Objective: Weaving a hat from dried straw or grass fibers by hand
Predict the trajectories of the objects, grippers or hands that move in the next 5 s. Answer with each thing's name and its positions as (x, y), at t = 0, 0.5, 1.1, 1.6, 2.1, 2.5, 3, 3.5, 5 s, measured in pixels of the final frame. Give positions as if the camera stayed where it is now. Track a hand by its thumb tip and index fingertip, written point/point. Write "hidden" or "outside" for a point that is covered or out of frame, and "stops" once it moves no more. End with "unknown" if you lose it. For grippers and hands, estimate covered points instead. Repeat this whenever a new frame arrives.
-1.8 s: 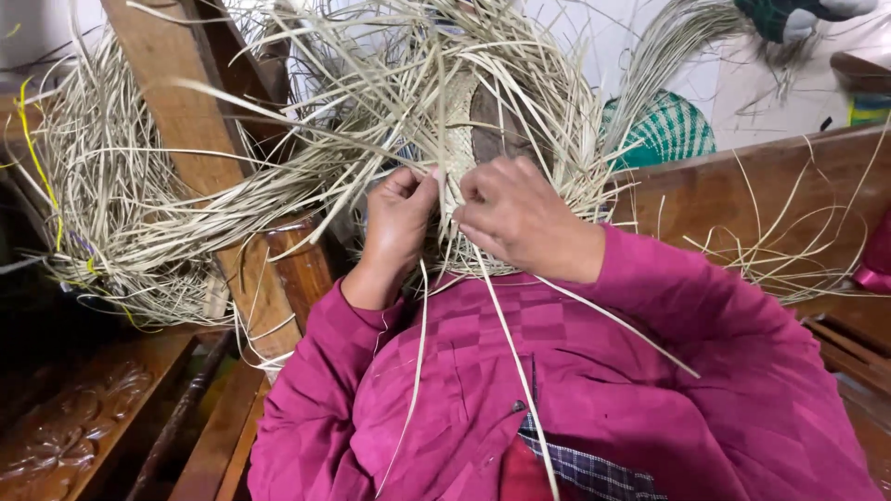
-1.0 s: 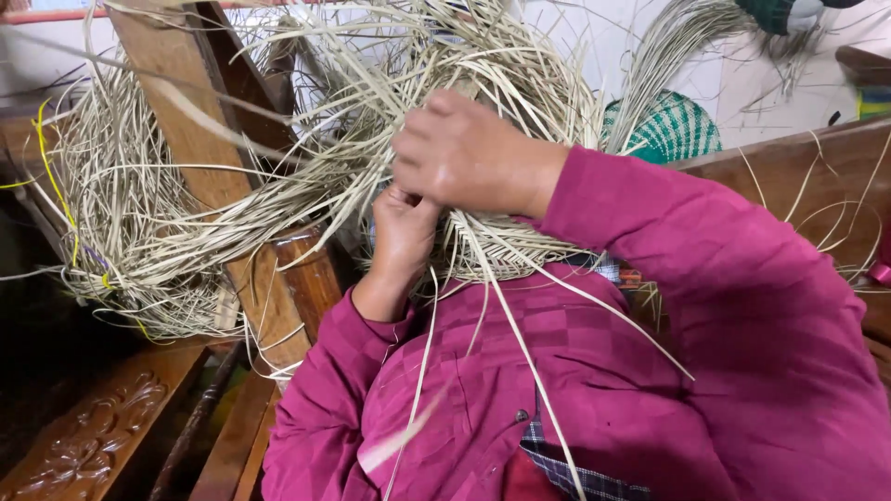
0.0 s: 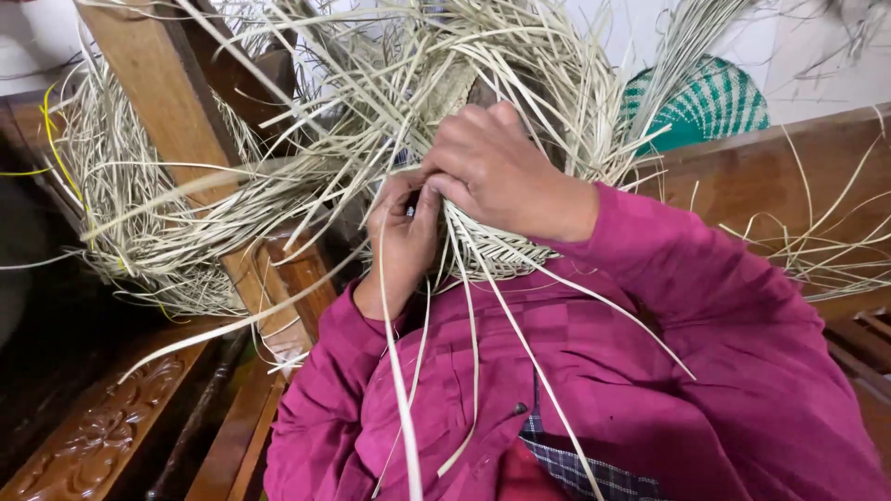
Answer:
left hand: (434, 182)/(439, 181) (438, 168)/(445, 183) (452, 182)/(440, 180) (448, 182)/(441, 172) (447, 166)/(442, 171) (448, 183)/(446, 187) (442, 182)/(444, 187) stops
right hand: (431, 182)/(431, 171) (475, 203)/(470, 204) (480, 183)/(452, 181) (444, 193)/(438, 185) (390, 255)/(366, 239) (365, 312)/(368, 307) (463, 178)/(451, 172) (426, 186)/(426, 173) (447, 184)/(435, 180)

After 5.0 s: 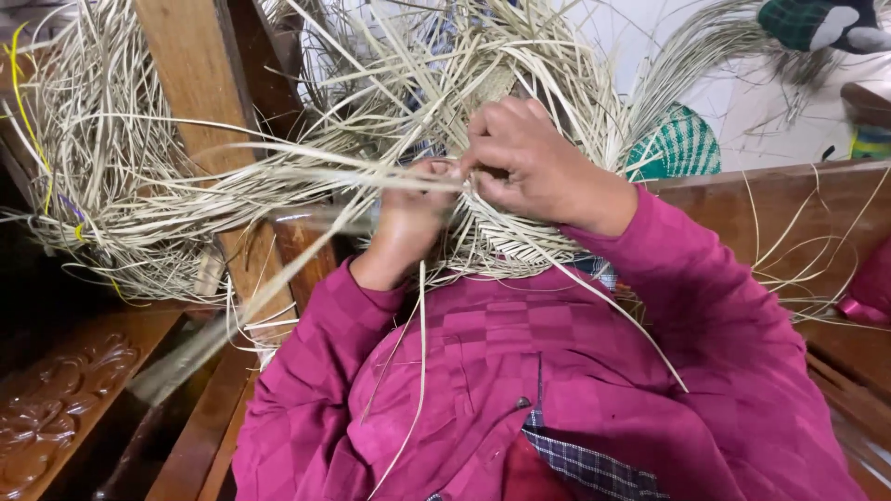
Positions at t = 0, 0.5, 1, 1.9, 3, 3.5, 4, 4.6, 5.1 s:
left hand: (461, 172)/(462, 178) (460, 168)/(456, 184) (461, 165)/(464, 156) (469, 168)/(468, 160) (469, 151)/(471, 159) (466, 152)/(462, 162) (467, 153)/(463, 159) (470, 158)/(465, 179) (470, 160)/(472, 163)
right hand: (474, 176)/(464, 171) (452, 162)/(451, 151) (463, 161)/(466, 148) (466, 161)/(472, 151) (506, 306)/(484, 287) (722, 451)/(602, 420) (872, 492)/(824, 470) (595, 180)/(598, 134) (549, 139)/(541, 135)

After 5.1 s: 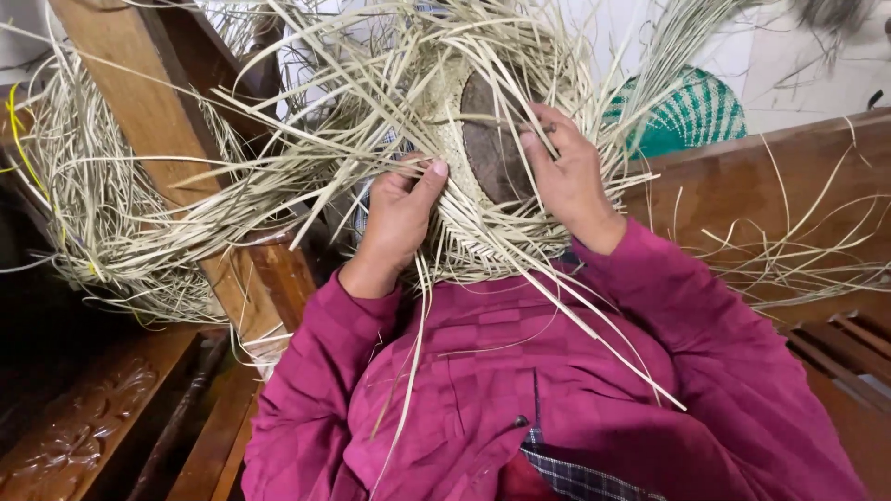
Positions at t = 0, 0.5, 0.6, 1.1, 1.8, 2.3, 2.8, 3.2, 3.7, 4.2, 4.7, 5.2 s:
partly woven straw hat on a wooden form: (480, 146) (478, 183) (469, 187) (468, 180) (453, 179) (467, 181) (466, 183) (464, 176) (476, 173) (476, 182) (480, 177) (477, 160)
left hand: (442, 164)/(445, 167) (452, 214)/(451, 216) (455, 218)/(448, 220) (433, 236)/(433, 224) (425, 240)/(428, 230) (432, 231)/(448, 231) (437, 225)/(439, 221) (444, 209)/(428, 205) (443, 219)/(425, 272) (439, 219)/(440, 202) (442, 194)/(445, 203) (445, 180)/(442, 181)
right hand: (525, 132)/(518, 127) (530, 162)/(513, 167) (519, 166)/(511, 171) (545, 207)/(559, 260) (451, 220)/(427, 207) (433, 245)/(433, 224) (472, 239)/(463, 235) (537, 205)/(533, 202) (616, 137)/(626, 127) (522, 176)/(542, 191) (482, 225)/(476, 179) (425, 25)/outside

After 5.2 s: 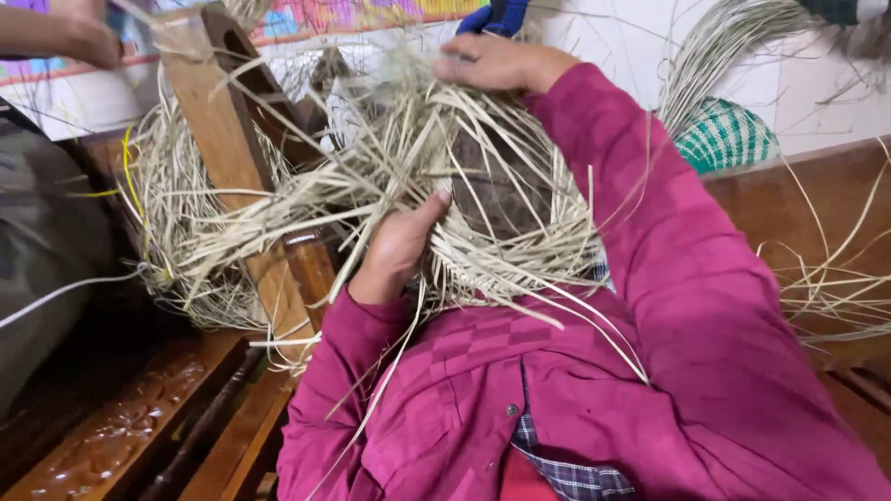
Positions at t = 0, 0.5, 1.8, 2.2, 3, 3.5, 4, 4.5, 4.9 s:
partly woven straw hat on a wooden form: (480, 178) (487, 177) (492, 184) (490, 187) (486, 182) (497, 192) (502, 195) (495, 183) (490, 177)
left hand: (448, 193)/(450, 197) (450, 201)/(451, 202) (473, 209)/(464, 220) (474, 206)/(459, 210) (462, 210)/(435, 212) (454, 208)/(447, 207) (454, 203)/(449, 209) (472, 213)/(462, 212) (468, 212)/(457, 201)
right hand: (433, 68)/(442, 45) (453, 102)/(455, 43) (529, 160)/(530, 116) (528, 159)/(527, 133) (523, 153)/(522, 136) (532, 179)/(545, 119) (478, 339)/(458, 339) (470, 213)/(462, 210) (458, 223)/(440, 210)

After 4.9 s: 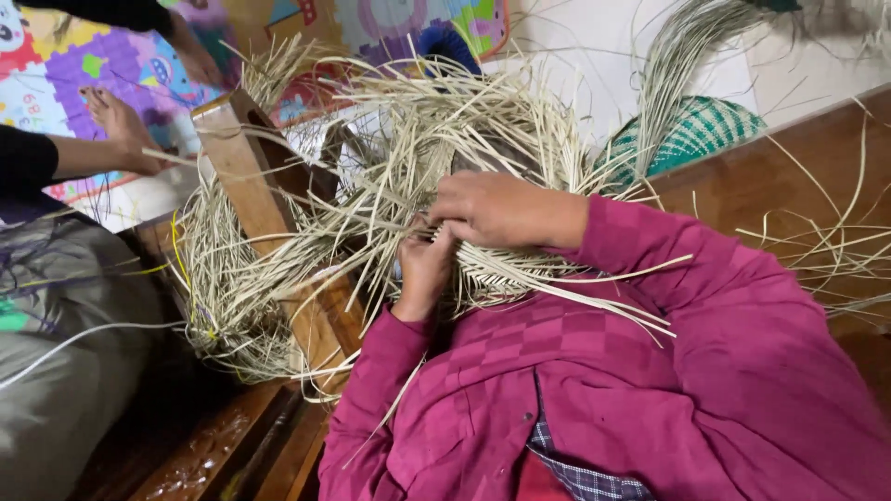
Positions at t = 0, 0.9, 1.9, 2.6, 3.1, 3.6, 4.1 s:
left hand: (462, 224)/(452, 218) (456, 232)/(431, 242) (431, 240)/(426, 244) (414, 239)/(428, 241) (412, 235)/(423, 238) (429, 241)/(433, 246) (427, 244)/(429, 250)
right hand: (450, 229)/(432, 220) (452, 212)/(437, 206) (411, 373)/(414, 360) (468, 196)/(466, 187) (459, 210)/(465, 202) (438, 190)/(439, 198) (334, 79)/(325, 79)

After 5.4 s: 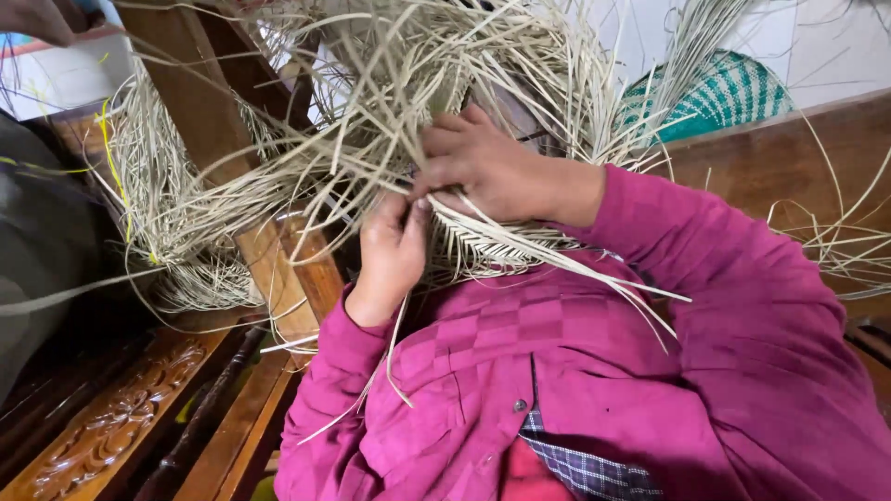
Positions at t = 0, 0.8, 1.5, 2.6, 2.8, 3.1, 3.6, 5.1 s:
left hand: (418, 203)/(418, 212) (426, 194)/(430, 184) (426, 189)/(428, 191) (429, 175)/(434, 187) (430, 183)/(432, 184) (433, 179)/(437, 183) (436, 166)/(440, 174) (448, 148)/(440, 141)
right hand: (422, 203)/(417, 199) (398, 199)/(386, 175) (463, 196)/(446, 196) (443, 176)/(441, 184) (418, 161)/(408, 162) (431, 173)/(435, 163) (447, 173)/(444, 180) (570, 206)/(576, 205)

